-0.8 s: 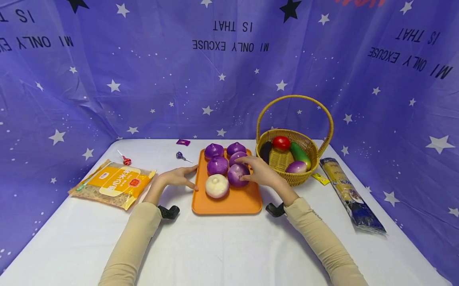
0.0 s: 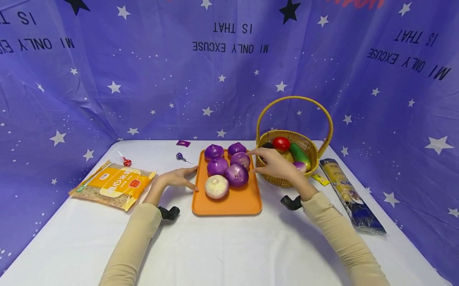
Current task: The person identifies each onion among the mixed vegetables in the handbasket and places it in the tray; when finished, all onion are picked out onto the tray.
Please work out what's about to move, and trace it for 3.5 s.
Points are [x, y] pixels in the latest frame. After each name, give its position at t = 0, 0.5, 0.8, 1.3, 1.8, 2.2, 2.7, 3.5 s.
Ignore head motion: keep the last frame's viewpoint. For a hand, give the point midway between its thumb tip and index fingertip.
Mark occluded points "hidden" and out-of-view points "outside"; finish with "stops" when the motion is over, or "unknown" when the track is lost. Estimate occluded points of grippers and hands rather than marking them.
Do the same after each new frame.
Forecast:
purple onion: [298, 167] [298, 167] [298, 167] [295, 168] [295, 167] [294, 159] [280, 160] [246, 197]
right hand: [249, 164] [274, 159] [284, 160] [290, 168] [292, 168] [291, 159] [279, 162] [244, 199]

